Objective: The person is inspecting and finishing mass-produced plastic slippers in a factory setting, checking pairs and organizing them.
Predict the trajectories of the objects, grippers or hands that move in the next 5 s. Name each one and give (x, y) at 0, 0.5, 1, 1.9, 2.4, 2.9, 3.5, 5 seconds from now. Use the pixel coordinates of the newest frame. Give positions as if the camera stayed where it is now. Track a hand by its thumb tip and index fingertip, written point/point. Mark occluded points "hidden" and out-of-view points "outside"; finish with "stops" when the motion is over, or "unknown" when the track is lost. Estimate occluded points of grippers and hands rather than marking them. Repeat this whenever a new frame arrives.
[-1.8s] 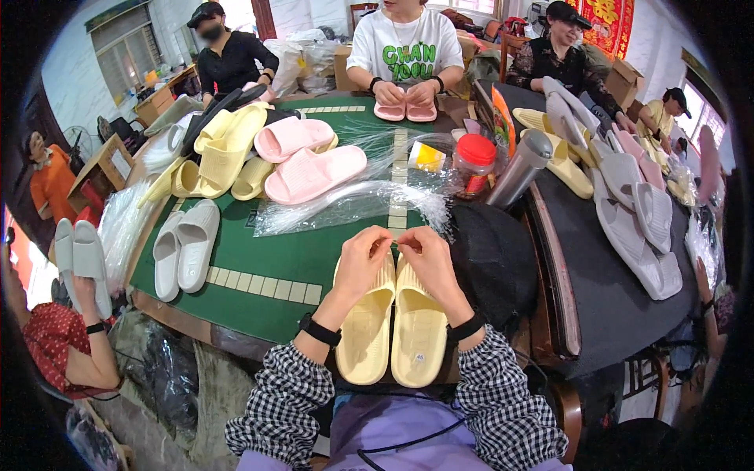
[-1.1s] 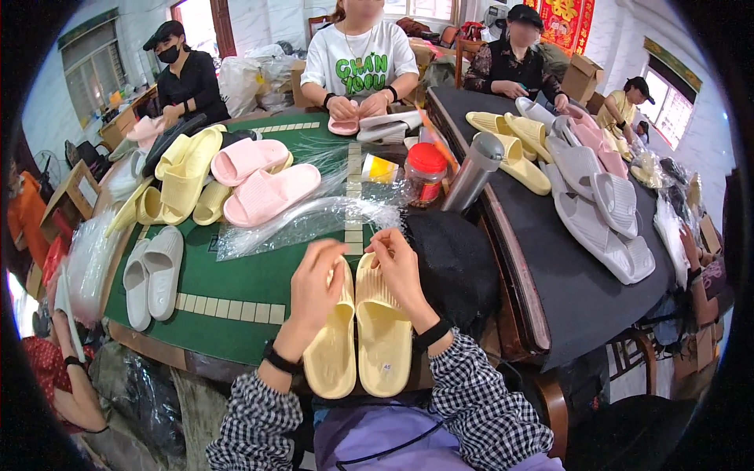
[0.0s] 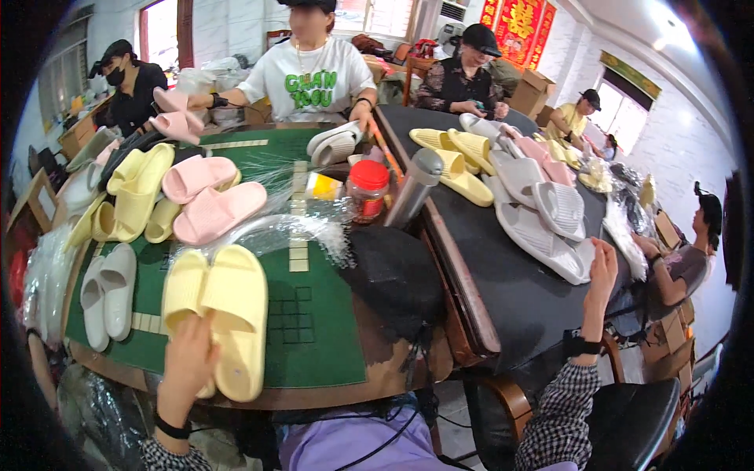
pair of yellow slippers: (217, 316) (113, 295) stops
grey slipper: (536, 239) (536, 239) (473, 246) (265, 360) (251, 355) (250, 338) (262, 338) (275, 334)
grey slipper with size sticker: (560, 212) (563, 214) (554, 210) (302, 320) (297, 336) (333, 333) stops
thin clear plastic tie: hidden hidden hidden hidden hidden hidden (342, 250) (298, 327)
left hand: (212, 348)/(207, 315) (134, 315)/(115, 287) (202, 340)/(195, 312) (253, 367)/(221, 322) (231, 355)/(212, 321) (266, 356)/(230, 314) (283, 361)/(250, 319) (283, 349)/(284, 339)
right hand: (598, 244)/(594, 240) (578, 217)/(577, 221) (605, 225)/(592, 212) (324, 306)/(322, 283) (323, 324)/(322, 296) (441, 212)/(368, 186) (345, 246)/(329, 258) (319, 311)/(300, 322)

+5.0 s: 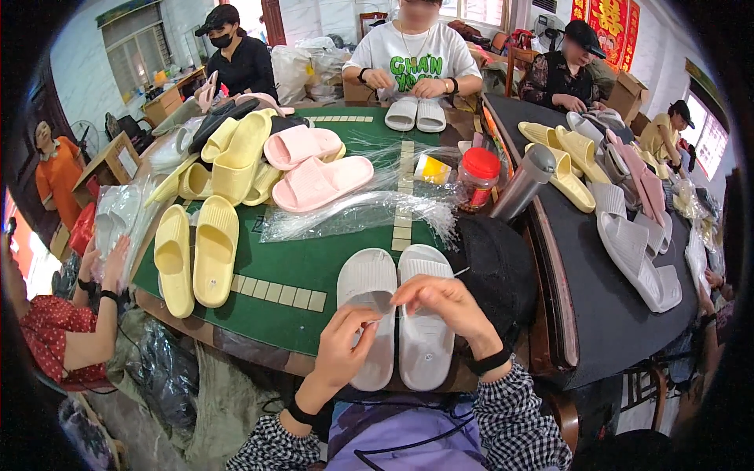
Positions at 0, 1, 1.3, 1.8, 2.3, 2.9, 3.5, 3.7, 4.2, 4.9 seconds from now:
thin clear plastic tie: (395, 306) (438, 367) (401, 338) (407, 310) hidden hidden hidden hidden hidden (404, 256)
left hand: (373, 325)/(377, 315) (388, 379)/(375, 381) (381, 349)/(369, 344) (411, 352)/(387, 292) (413, 355)/(385, 289) (421, 345)/(393, 290) (422, 360)/(391, 296) (413, 335)/(388, 299) (411, 316)/(391, 308) (416, 319)/(390, 322)
right hand: (421, 293)/(399, 301) (435, 333)/(435, 337) (423, 321)/(420, 317) (424, 318)/(420, 306) (422, 309)/(428, 303) (418, 306)/(423, 302) (421, 310)/(423, 305) (420, 313)/(423, 302) (411, 310)/(425, 303) (411, 248)/(412, 253)

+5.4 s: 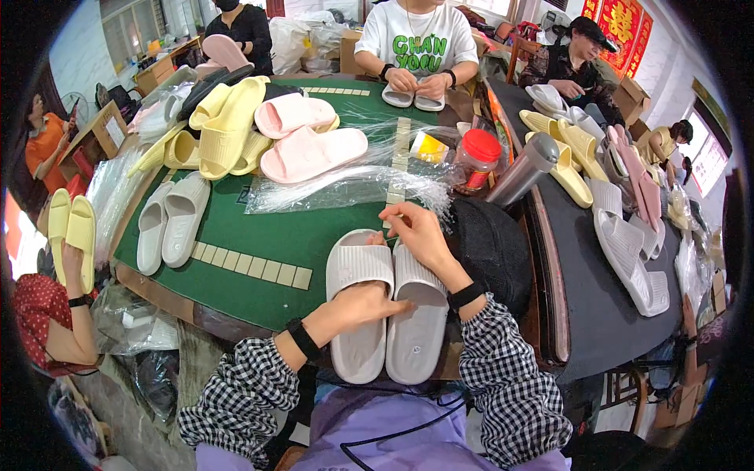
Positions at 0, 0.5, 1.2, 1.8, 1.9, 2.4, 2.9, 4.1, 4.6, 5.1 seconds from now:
thin clear plastic tie: (386, 231) (375, 238) (374, 238) (383, 239) (383, 234) (390, 228) (386, 224) (387, 234) (402, 239) hidden
left hand: (411, 310)/(384, 281) (409, 305)/(379, 282) (410, 311)/(381, 283) (375, 253)/(374, 242) (379, 239)/(377, 230) (380, 227)/(382, 229) (376, 221)/(380, 222) (382, 227)/(385, 229) (387, 258)/(394, 250) (387, 341)/(395, 305)
right hand: (389, 221)/(387, 216) (372, 239)/(378, 234) (373, 241)/(383, 247) (389, 228)/(392, 234) (389, 228)/(392, 234) (404, 225)/(400, 200) (401, 229)/(393, 221) (392, 239)/(392, 235) (411, 221)/(415, 218) (555, 265)/(562, 257)

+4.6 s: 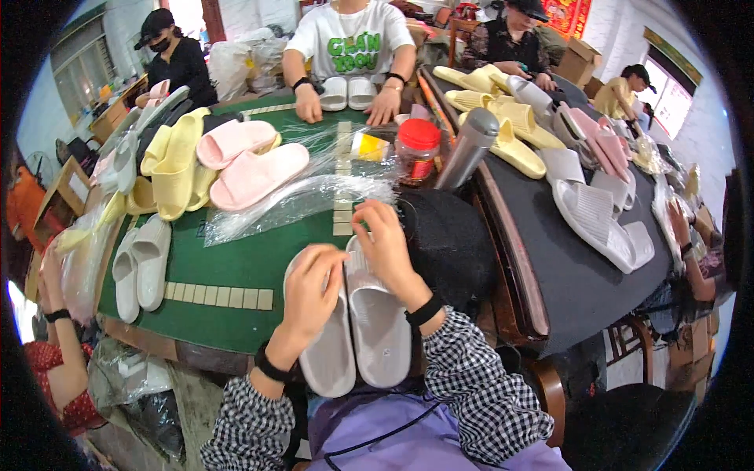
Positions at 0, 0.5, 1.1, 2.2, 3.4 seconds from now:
grey slipper: (323, 324) (321, 313) (216, 306) (114, 281) (114, 281)
grey slipper with size sticker: (378, 314) (380, 308) (275, 316) (153, 269) (153, 269)
grey slipper: (589, 217) (589, 217) (589, 217) (517, 247) (291, 332)
grey slipper with size sticker: (634, 243) (634, 243) (634, 242) (597, 244) (368, 293)
left hand: (337, 266)/(342, 257) (358, 347)/(358, 310) (272, 322)/(261, 308) (207, 294)/(188, 265) (267, 342)/(250, 301)
right hand: (358, 224)/(361, 220) (503, 243)/(508, 234) (613, 216)/(611, 216) (631, 251)/(620, 244) (385, 268)/(365, 241)

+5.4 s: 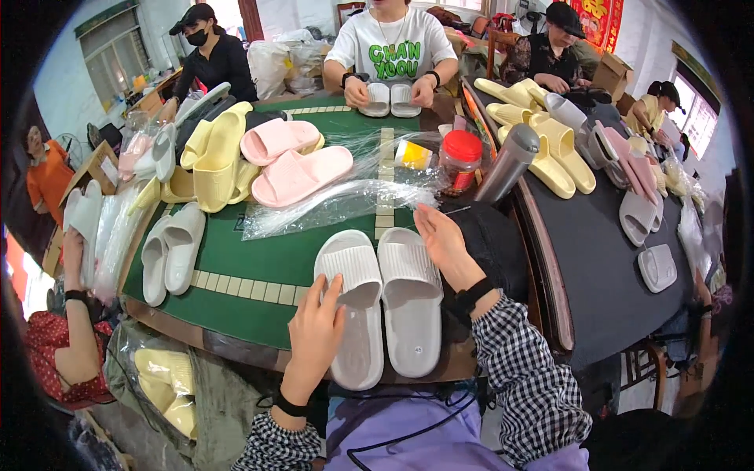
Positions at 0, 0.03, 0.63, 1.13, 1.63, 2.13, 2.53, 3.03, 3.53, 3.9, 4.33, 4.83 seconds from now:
thin clear plastic tie: (421, 208) (420, 208) (423, 256) (418, 326) (400, 333) (398, 277) (391, 257) (384, 235) (380, 229) (378, 237) (379, 229) (379, 229)
left hand: (336, 309)/(335, 277) (335, 309)/(334, 279) (375, 284)/(382, 257) (358, 383)/(359, 376) (359, 370)/(357, 365) (368, 313)/(361, 307) (375, 311)/(358, 291) (397, 299)/(369, 291) (393, 309)/(369, 292) (353, 280)/(354, 275) (372, 234)/(370, 228) (368, 230)/(372, 229)
right hand: (430, 210)/(421, 205) (429, 211)/(421, 205) (437, 249)/(414, 242) (430, 298)/(415, 259) (425, 318)/(414, 312) (429, 260)/(431, 260) (414, 238)/(415, 234) (393, 237)/(385, 210) (394, 232)/(381, 225) (396, 226)/(383, 228) (389, 225)/(375, 223) (393, 227)/(386, 216)

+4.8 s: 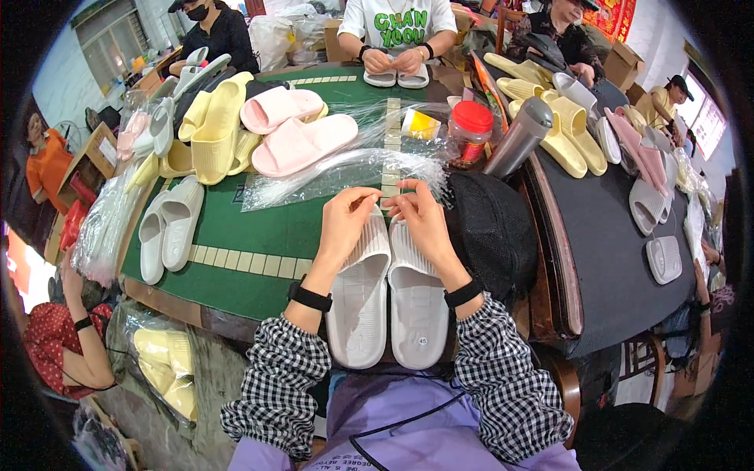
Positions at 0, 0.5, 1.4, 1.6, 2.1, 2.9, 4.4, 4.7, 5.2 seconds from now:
grey slipper: (358, 291) (358, 291) (358, 291) (358, 291) (358, 291) (358, 291) (354, 272) (352, 274) (198, 255)
grey slipper with size sticker: (418, 294) (418, 294) (418, 294) (418, 294) (418, 294) (418, 294) (416, 289) (419, 289) (256, 266)
left hand: (373, 200)/(377, 200) (376, 200)/(378, 197) (377, 202)/(382, 199) (381, 202)/(386, 195) (372, 195)/(379, 193) (376, 204)/(379, 192) (391, 320)/(392, 281) (401, 312)/(396, 280) (232, 275)/(226, 260)
right hand: (399, 198)/(392, 186) (391, 207)/(387, 202) (392, 211)/(386, 205) (393, 211)/(386, 205) (397, 212)/(394, 207) (395, 205)/(398, 200) (677, 264)/(679, 261) (675, 256)/(673, 257) (660, 271)/(659, 281)

